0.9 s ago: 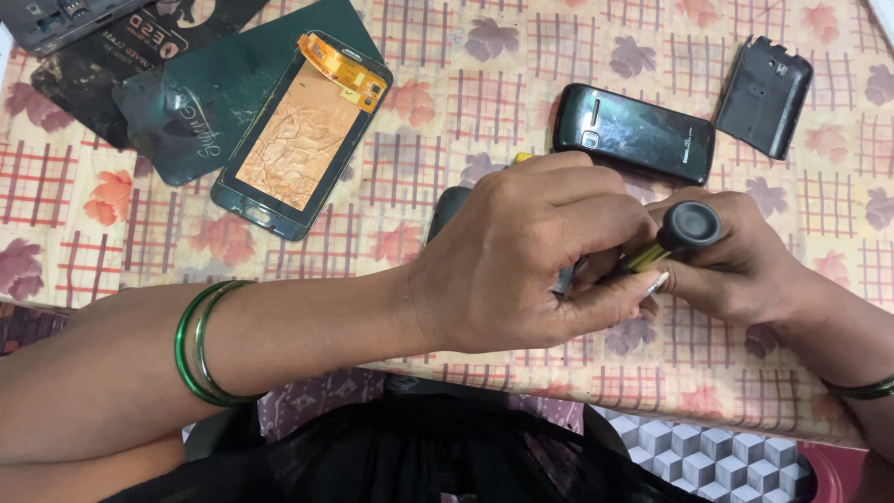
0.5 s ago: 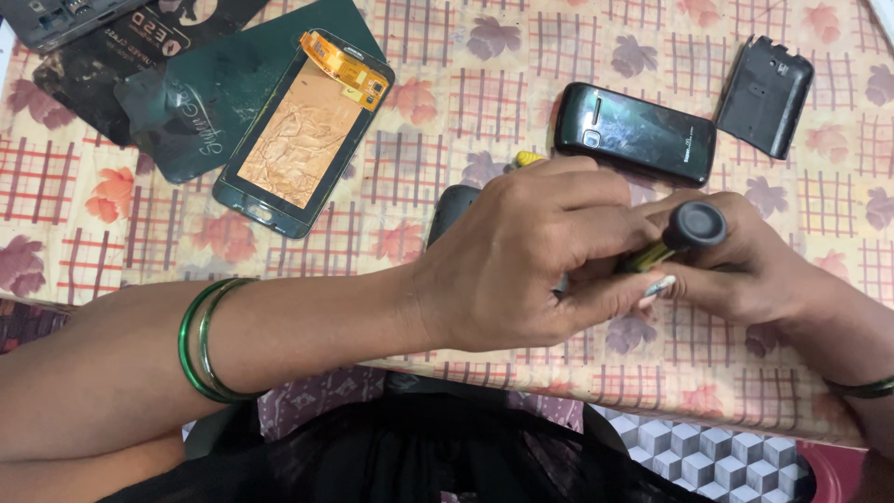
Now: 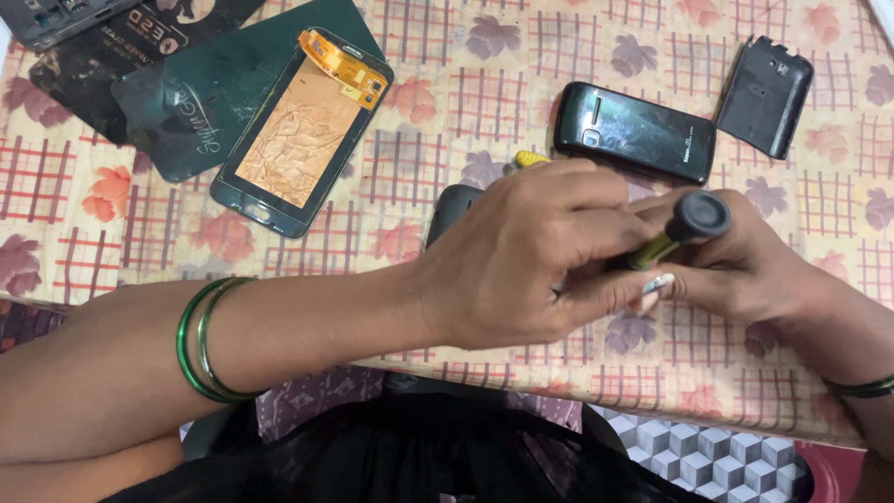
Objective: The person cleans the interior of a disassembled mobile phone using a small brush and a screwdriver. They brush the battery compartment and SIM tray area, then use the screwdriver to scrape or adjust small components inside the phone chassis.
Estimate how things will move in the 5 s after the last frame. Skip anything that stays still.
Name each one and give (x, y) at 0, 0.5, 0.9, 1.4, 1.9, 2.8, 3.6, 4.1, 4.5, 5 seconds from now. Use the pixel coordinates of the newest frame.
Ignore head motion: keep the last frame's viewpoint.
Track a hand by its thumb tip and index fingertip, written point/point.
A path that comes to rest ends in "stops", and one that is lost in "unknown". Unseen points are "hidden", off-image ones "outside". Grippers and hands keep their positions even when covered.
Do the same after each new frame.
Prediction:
yellow and black screwdriver: (666, 240) (673, 249) (677, 255) (671, 250) (667, 244) (684, 244) (683, 275) (675, 274) (686, 264) (689, 260)
left hand: (649, 301)/(622, 273) (658, 293)/(629, 258) (652, 301)/(630, 271) (643, 301)/(629, 274) (666, 297)/(656, 246) (654, 293)/(649, 244) (665, 323)/(645, 273) (667, 333)/(637, 276) (669, 322)/(653, 270) (668, 316)/(654, 262)
right hand: (655, 292)/(634, 277) (626, 301)/(628, 261) (645, 290)/(651, 276) (648, 280)/(647, 272) (646, 271)/(642, 273) (659, 310)/(635, 269) (650, 291)/(647, 272) (652, 298)/(636, 272) (648, 287)/(636, 278) (654, 298)/(650, 272)

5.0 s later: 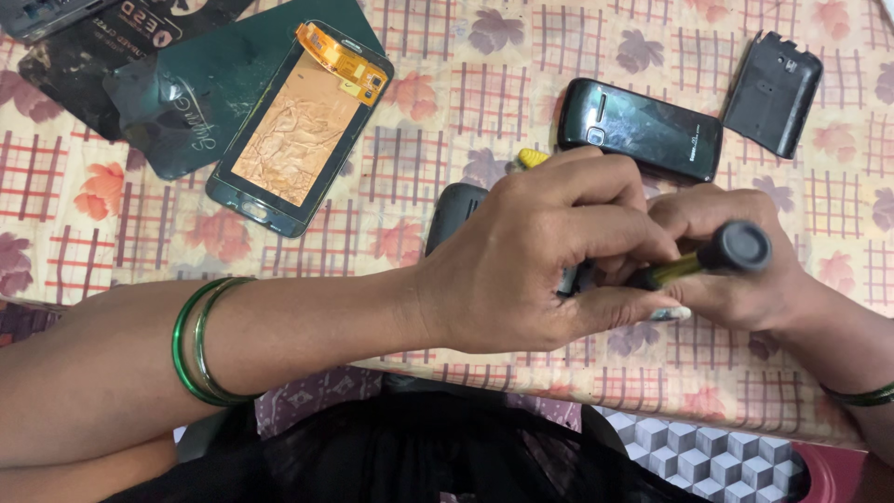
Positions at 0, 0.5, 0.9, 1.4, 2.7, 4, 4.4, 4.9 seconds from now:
yellow and black screwdriver: (693, 263) (698, 275) (698, 265) (699, 264) (679, 254) (681, 230) (676, 232) (684, 255)
left hand: (671, 319)/(657, 264) (669, 329)/(665, 268) (660, 317)/(655, 270) (666, 315)/(643, 262) (645, 301)/(646, 256) (652, 285)/(643, 241) (649, 288)/(639, 242) (658, 293)/(635, 256)
right hand: (656, 300)/(651, 274) (655, 302)/(641, 280) (660, 291)/(641, 280) (645, 303)/(627, 270) (653, 289)/(630, 272) (640, 284)/(637, 262) (639, 286)/(636, 262) (657, 303)/(634, 269)

